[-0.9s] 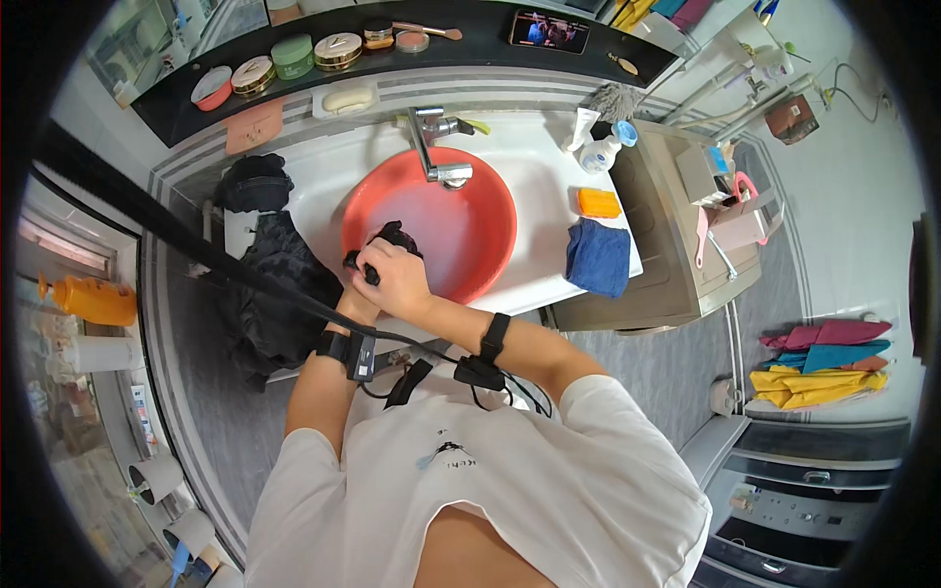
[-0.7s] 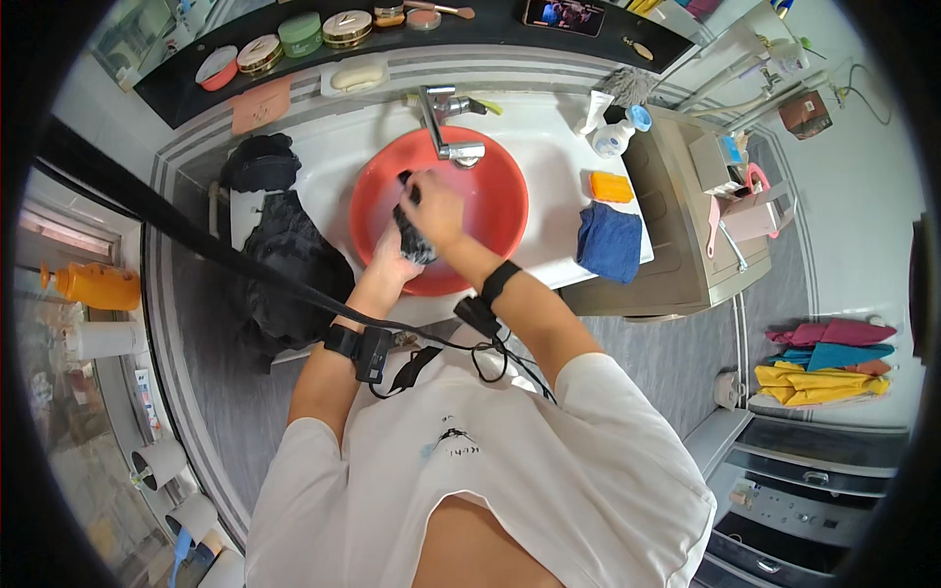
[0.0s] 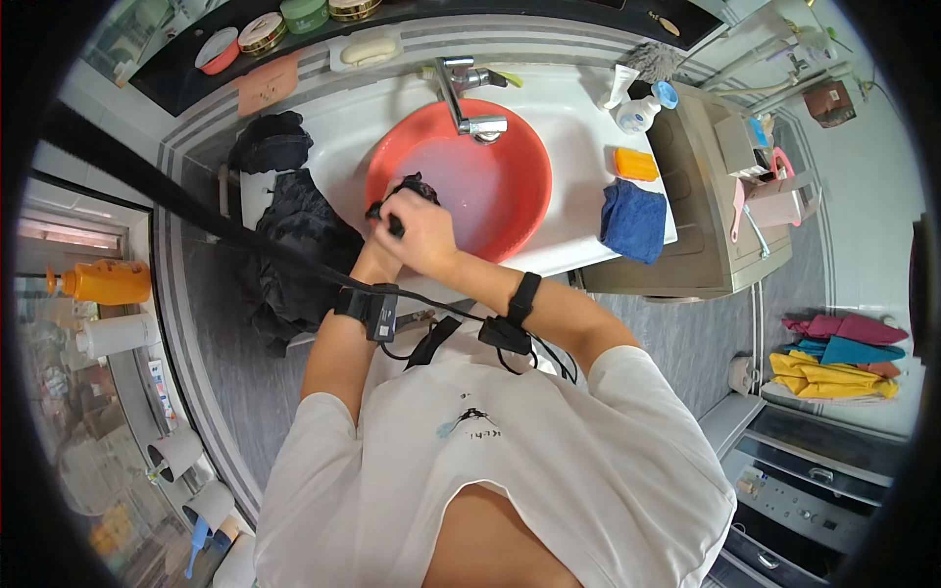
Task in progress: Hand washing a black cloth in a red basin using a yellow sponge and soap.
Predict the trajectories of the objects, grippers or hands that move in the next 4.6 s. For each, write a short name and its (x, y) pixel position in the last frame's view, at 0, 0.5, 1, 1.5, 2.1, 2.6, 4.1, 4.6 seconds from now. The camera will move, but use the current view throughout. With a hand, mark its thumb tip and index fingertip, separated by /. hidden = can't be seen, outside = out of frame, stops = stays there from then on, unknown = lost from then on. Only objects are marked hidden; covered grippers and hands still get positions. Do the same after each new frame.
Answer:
small wet black cloth: (406, 201) (401, 203) (405, 204) (422, 194) (405, 190) (411, 198) (449, 209) (436, 215)
left hand: (405, 212)/(423, 207) (402, 190)/(416, 190) (406, 185)/(425, 182) (393, 193)/(417, 203) (392, 180)/(413, 181) (394, 176)/(414, 174) (428, 185)/(433, 195) (417, 188)/(436, 187)
right hand: (388, 214)/(395, 206) (382, 224)/(389, 217) (388, 221)/(392, 211) (413, 167)/(431, 165) (393, 176)/(407, 169) (412, 165)/(422, 150) (436, 172)/(437, 172) (414, 180)/(427, 185)

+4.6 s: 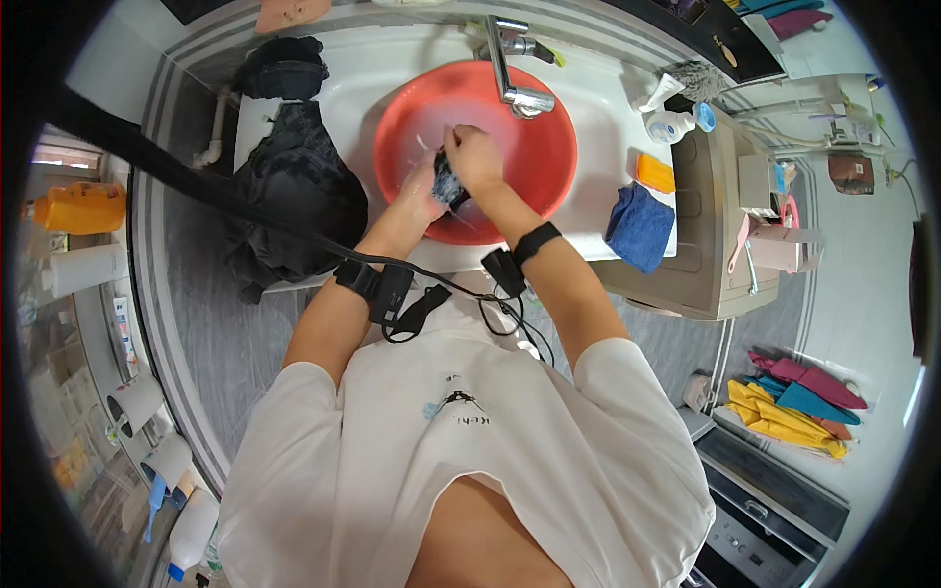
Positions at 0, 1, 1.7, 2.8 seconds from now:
small wet black cloth: (448, 178) (438, 174) (423, 152) (448, 160)
left hand: (435, 145)/(455, 149) (447, 115)/(443, 126) (408, 138)/(433, 141) (414, 166)/(439, 155)
right hand: (436, 137)/(447, 145) (452, 124)/(440, 133) (411, 145)/(418, 140) (438, 157)/(458, 148)

